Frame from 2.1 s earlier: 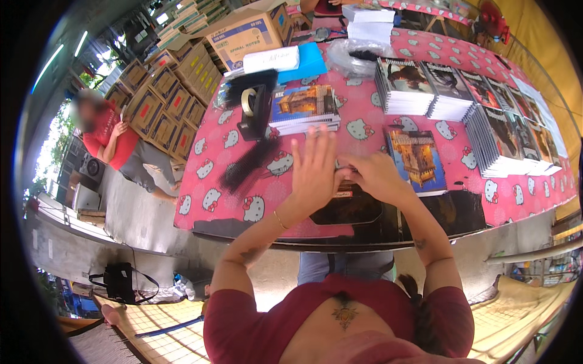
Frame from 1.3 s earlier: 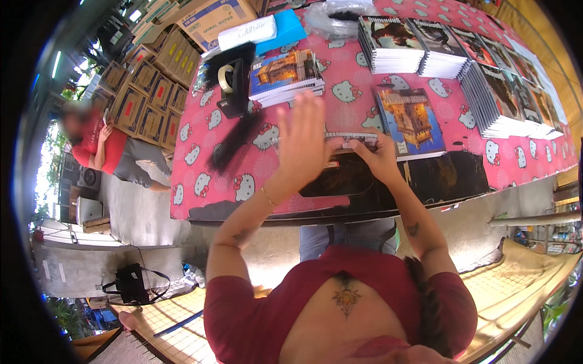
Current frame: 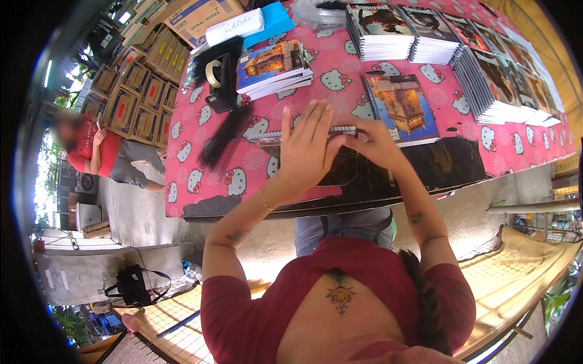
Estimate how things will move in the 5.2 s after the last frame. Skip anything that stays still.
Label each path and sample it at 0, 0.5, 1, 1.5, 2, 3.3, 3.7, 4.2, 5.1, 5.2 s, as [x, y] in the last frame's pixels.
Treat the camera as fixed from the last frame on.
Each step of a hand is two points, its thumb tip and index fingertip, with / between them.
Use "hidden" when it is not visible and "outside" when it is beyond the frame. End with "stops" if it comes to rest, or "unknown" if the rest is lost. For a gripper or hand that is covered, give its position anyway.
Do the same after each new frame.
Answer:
blue tower-cover notebook: [305, 137] [302, 138] [382, 89] [401, 110] stops
blue tower-cover notebook: [271, 63] [271, 63] [271, 63] [272, 60] [332, 112] [312, 130] [300, 135] [299, 134] [293, 135] [294, 136]
black spiral coil: [302, 132] [301, 132] [387, 78] [376, 112] hidden hidden hidden hidden hidden hidden
black spiral coil: hidden hidden hidden hidden hidden hidden [246, 134] [246, 149] [242, 152] [247, 151]
left hand: [341, 137]/[331, 108] [336, 136]/[335, 126] [259, 60]/[257, 54] [258, 82]/[257, 74] [309, 94]/[314, 83] [240, 129]/[237, 122] [250, 131]/[249, 117] [261, 147]/[259, 141] [273, 141]/[268, 134] [274, 142]/[268, 136]
right hand: [342, 138]/[338, 129] [355, 125]/[353, 122] [419, 112]/[415, 92] [397, 147]/[399, 125] [367, 129]/[372, 119] [348, 125]/[352, 103] [281, 141]/[278, 131] [277, 136]/[276, 131] [283, 137]/[280, 130] [291, 133]/[288, 127]

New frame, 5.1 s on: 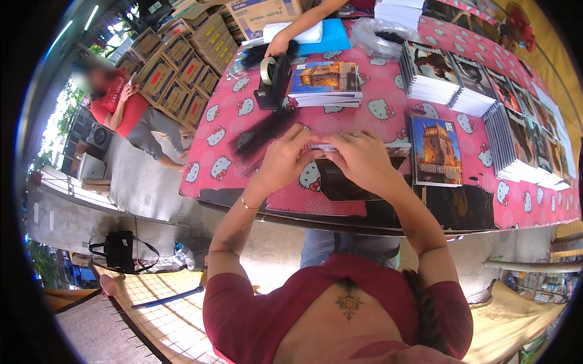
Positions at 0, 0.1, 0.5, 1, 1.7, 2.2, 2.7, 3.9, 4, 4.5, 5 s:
blue tower-cover notebook: [357, 150] [357, 152] [355, 149] [357, 152] [362, 151] [369, 153] [364, 154] [353, 153] [352, 153] [357, 154] [386, 140]
black spiral coil: [287, 152] [292, 152] [296, 144] [320, 151] [336, 146] [355, 148] [356, 147] [345, 147] [346, 146] [348, 148] [375, 128]
left hand: [320, 150]/[316, 142] [320, 151]/[315, 144] [334, 150]/[318, 129] [344, 184]/[325, 146] [362, 163]/[349, 123] [364, 187]/[360, 153] [373, 183]/[366, 144] [385, 183]/[380, 142] [384, 182]/[381, 144] [380, 154]/[381, 149] [358, 136]/[358, 124]
right hand: [331, 149]/[330, 142] [339, 148]/[337, 141] [342, 144]/[342, 143] [363, 152]/[357, 141] [369, 153]/[363, 139] [389, 162]/[394, 134] [381, 159]/[381, 150] [372, 162]/[372, 155] [373, 162]/[372, 157] [397, 156]/[394, 152] [379, 174]/[397, 145]

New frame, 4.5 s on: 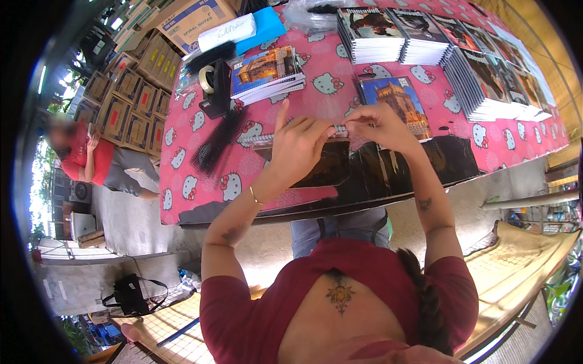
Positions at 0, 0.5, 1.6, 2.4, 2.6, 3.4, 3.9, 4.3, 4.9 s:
blue tower-cover notebook: [299, 138] [310, 119] [397, 110] stops
blue tower-cover notebook: [265, 71] [265, 71] [265, 71] [265, 71] [265, 71] [265, 71] [258, 72] [277, 63] [341, 105]
black spiral coil: [296, 134] [310, 107] [370, 114] [368, 115] hidden hidden hidden hidden hidden
left hand: [330, 131]/[330, 125] [294, 120]/[291, 108] [264, 85]/[263, 79] [261, 88]/[261, 78] [263, 88]/[264, 78] [409, 161]/[407, 158] [290, 84]/[291, 73] [256, 71]/[257, 61] [306, 111]/[309, 93]
right hand: [351, 127]/[346, 123] [329, 152]/[338, 117] [416, 108]/[422, 96] [392, 128]/[389, 101] [367, 78]/[377, 66] [363, 75]/[380, 81] [342, 107]/[340, 85] [330, 127]/[331, 91] [349, 130]/[351, 117]

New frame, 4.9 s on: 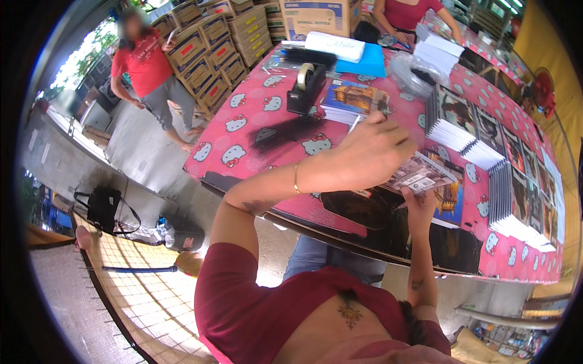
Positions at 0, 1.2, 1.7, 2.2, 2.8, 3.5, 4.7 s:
blue tower-cover notebook: [405, 166] [380, 176] [379, 178] [380, 178] [377, 177] [376, 175] [366, 170]
black spiral coil: hidden hidden hidden [285, 139] [308, 161] [316, 153] [340, 159]
left hand: [397, 158]/[409, 147] [308, 139]/[301, 120] [293, 134]/[280, 121] [306, 141]/[305, 129] [328, 162]/[330, 152] [339, 160]/[340, 152] [364, 185]/[356, 146]
right hand: [404, 189]/[411, 180] [398, 188]/[405, 176] [398, 189]/[406, 176] [401, 183]/[417, 165] [348, 162]/[349, 158] [350, 166]/[355, 160] [381, 179]/[378, 166]

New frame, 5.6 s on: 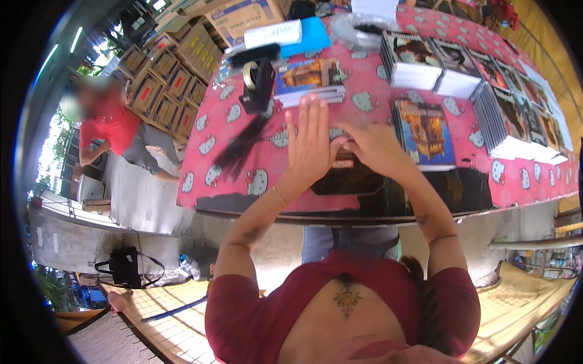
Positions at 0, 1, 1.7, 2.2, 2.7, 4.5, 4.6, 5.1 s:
blue tower-cover notebook: [339, 145] [344, 142] [342, 143] [340, 141] [337, 146] [326, 147] stops
black spiral coil: [314, 137] [333, 137] [336, 135] [336, 135] [335, 141] [324, 141] stops
left hand: [350, 155]/[328, 118] [337, 147]/[324, 124] [358, 162]/[339, 125] [357, 152]/[333, 113] [344, 163]/[329, 150] [355, 189]/[338, 150] [355, 193]/[338, 154] [365, 181]/[348, 142]
right hand: [350, 149]/[342, 123] [364, 144]/[370, 134] [357, 146]/[366, 130] [353, 148]/[363, 132] [354, 150]/[350, 141] stops

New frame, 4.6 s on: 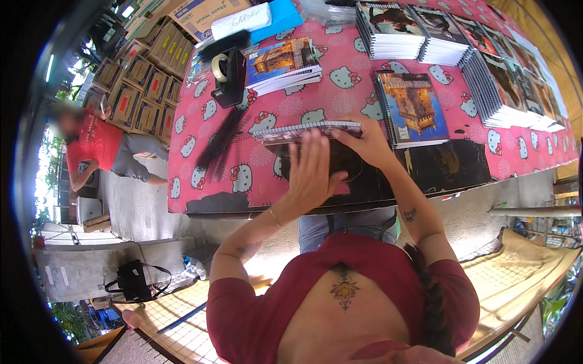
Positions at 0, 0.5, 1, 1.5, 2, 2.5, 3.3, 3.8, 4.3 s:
blue tower-cover notebook: [308, 132] [310, 130] [309, 130] [311, 130] [309, 131] [406, 80] [415, 107] stops
blue tower-cover notebook: [281, 60] [281, 60] [281, 60] [281, 60] [281, 60] [281, 60] [289, 53] [339, 114] [342, 116]
black spiral coil: [306, 126] [309, 123] [310, 123] [310, 125] [308, 127] [401, 84] [391, 108] hidden hidden
left hand: [346, 177]/[323, 138] [355, 164]/[332, 124] [365, 146]/[340, 101] [347, 127]/[347, 119] [340, 130]/[341, 123] [256, 54]/[256, 42] [258, 52]/[258, 45] [314, 102]/[327, 90] [312, 105]/[329, 89]
right hand: [334, 134]/[329, 122] [339, 133]/[333, 121] [342, 134]/[339, 126] [364, 125]/[358, 120] [359, 118]/[358, 114] [436, 124]/[434, 94] [397, 135]/[416, 99] [362, 130]/[363, 118] [363, 134]/[364, 124]

